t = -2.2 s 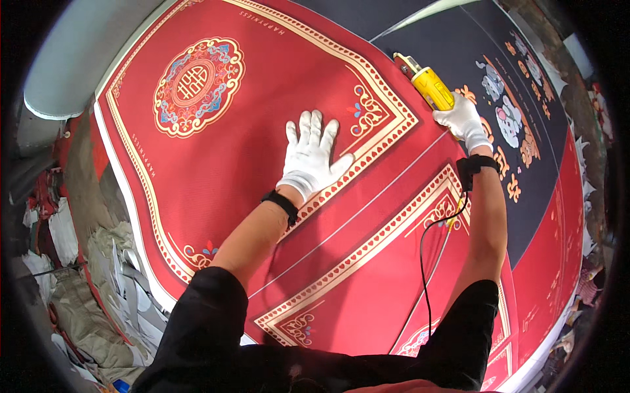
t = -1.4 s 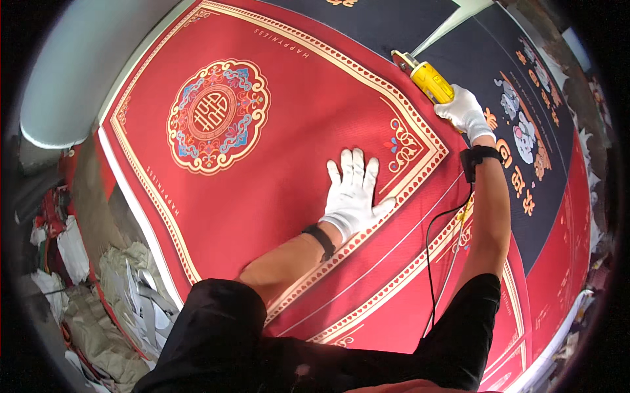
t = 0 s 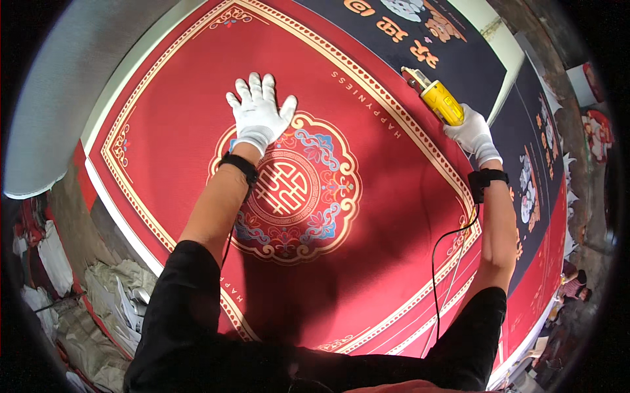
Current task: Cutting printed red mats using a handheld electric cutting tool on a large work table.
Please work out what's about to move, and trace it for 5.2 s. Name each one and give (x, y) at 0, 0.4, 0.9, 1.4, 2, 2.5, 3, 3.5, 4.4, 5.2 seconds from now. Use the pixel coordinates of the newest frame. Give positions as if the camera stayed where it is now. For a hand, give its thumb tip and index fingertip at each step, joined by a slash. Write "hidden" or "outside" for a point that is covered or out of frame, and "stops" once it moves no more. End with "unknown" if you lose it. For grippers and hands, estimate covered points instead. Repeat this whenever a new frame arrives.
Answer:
yellow electric rotary cutter: (439, 99) (406, 63) (358, 21) outside outside outside outside outside outside (131, 381)
left hand: (292, 99)/(266, 74) (296, 100)/(268, 75) (310, 113)/(284, 83) (209, 53)/(190, 41) (210, 53)/(191, 40) (208, 52)/(188, 39) (206, 52)/(187, 40) (180, 119)/(173, 93) (155, 154)/(160, 159) (152, 135)/(157, 141)
right hand: (448, 127)/(455, 114) (416, 87)/(425, 78) (368, 43)/(382, 36) (330, 15)/(344, 9) outside outside outside outside outside (123, 376)/(134, 376)

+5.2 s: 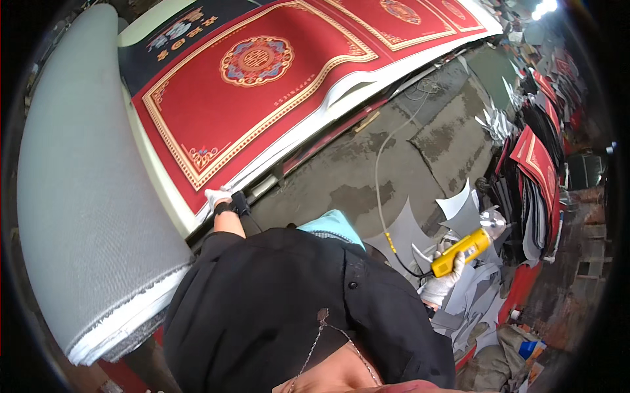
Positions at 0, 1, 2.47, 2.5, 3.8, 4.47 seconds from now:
yellow electric rotary cutter: (467, 249) (366, 220) (275, 260) (274, 260) (257, 262) (254, 238)
red printed mat with medallion: (256, 62) (262, 66) (275, 115) (273, 116) (258, 124) (257, 121)
left hand: (215, 186)/(221, 187) (174, 195)/(184, 188) (243, 152)/(242, 156) (239, 151)/(239, 158) (220, 158)/(218, 164) (217, 161)/(217, 164)
right hand: (462, 259)/(457, 245) (362, 239)/(360, 228) (275, 273)/(272, 268) (273, 275)/(270, 270) (252, 274)/(248, 271) (248, 244)/(246, 239)

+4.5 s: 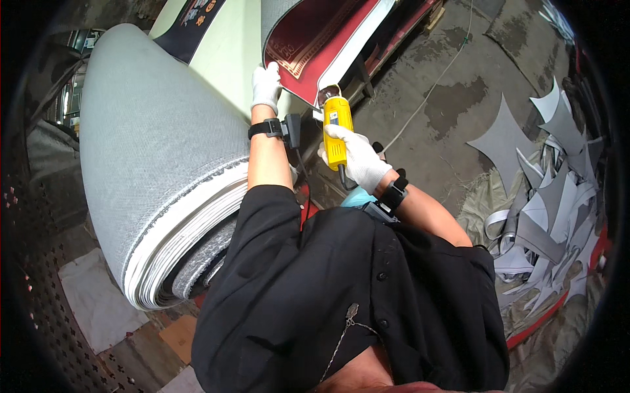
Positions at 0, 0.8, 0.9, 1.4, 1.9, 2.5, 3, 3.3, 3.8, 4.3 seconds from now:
yellow electric rotary cutter: (336, 125) (334, 98) (336, 97) (337, 87) (346, 73) (364, 51) (382, 30) (386, 23) (394, 12) (401, 1)
red printed mat with medallion: (317, 37) (311, 37) (312, 35) (293, 20) outside stops
white mat edge strip: (352, 49) (352, 49) (352, 49) (352, 49) (352, 49) (344, 61) (352, 52) (353, 49) (355, 47) (359, 45)
left hand: (275, 62)/(277, 67) (265, 69)/(264, 74) (263, 68)/(262, 74) (258, 110)/(253, 114) (312, 76)/(303, 71) (337, 76)/(330, 75) (333, 81)/(329, 82) stops
right hand: (328, 130)/(328, 131) (323, 102)/(325, 102) (324, 100)/(326, 100) (327, 91)/(331, 94) (335, 77)/(338, 81) (352, 57)/(355, 63) (369, 35)/(372, 42) unknown

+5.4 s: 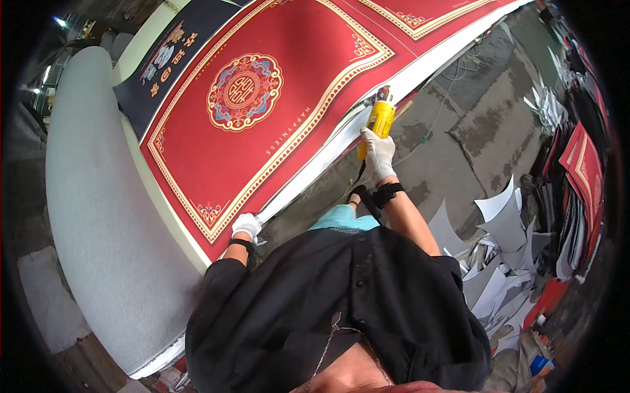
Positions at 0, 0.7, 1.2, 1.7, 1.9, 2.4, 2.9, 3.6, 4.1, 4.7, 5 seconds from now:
yellow electric rotary cutter: (379, 119) (376, 128) (383, 113) (394, 99) (401, 94) (418, 82) (431, 72) (445, 57) (458, 50) (469, 41) (473, 37)
white mat edge strip: (303, 178) (343, 142) (345, 134) (355, 123) (359, 120) (368, 113) (372, 109) (426, 39) (422, 29) (434, 24) (445, 21)
left hand: (258, 221)/(253, 220) (335, 164)/(329, 149) (331, 150)/(327, 145) (339, 144)/(332, 137) (336, 144)/(330, 139) (334, 147)/(327, 144) (332, 147)/(321, 144) (420, 71)/(414, 70) (432, 70)/(414, 56) (444, 70)/(437, 51) (449, 66)/(438, 45)
right hand: (365, 128)/(370, 130) (359, 141)/(365, 142) (373, 114)/(372, 118) (386, 98)/(385, 103) (394, 92)/(392, 97) (409, 80)/(409, 85) (423, 71)/(423, 76) (438, 57)/(438, 62) (450, 49)/(448, 54) (462, 39)/(460, 45) (467, 36)/(465, 41)

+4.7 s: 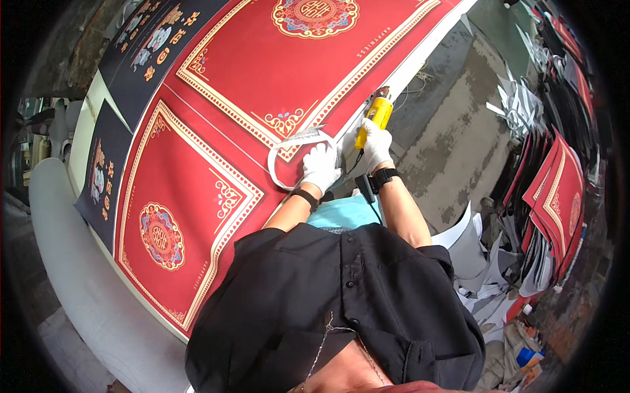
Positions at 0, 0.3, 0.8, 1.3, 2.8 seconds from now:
yellow electric rotary cutter: (377, 116) (387, 101) (407, 78) (420, 61) (452, 29)
white mat edge strip: (300, 145) (305, 142) (303, 147) (335, 79) (375, 51)
left hand: (338, 172)/(329, 145) (346, 163)/(331, 136) (340, 163)/(321, 150) (357, 85)/(340, 72) (398, 70)/(390, 60)
right hand: (364, 119)/(365, 124) (376, 105)/(376, 109) (398, 80)/(396, 84) (410, 61)/(408, 66) (446, 29)/(446, 33)

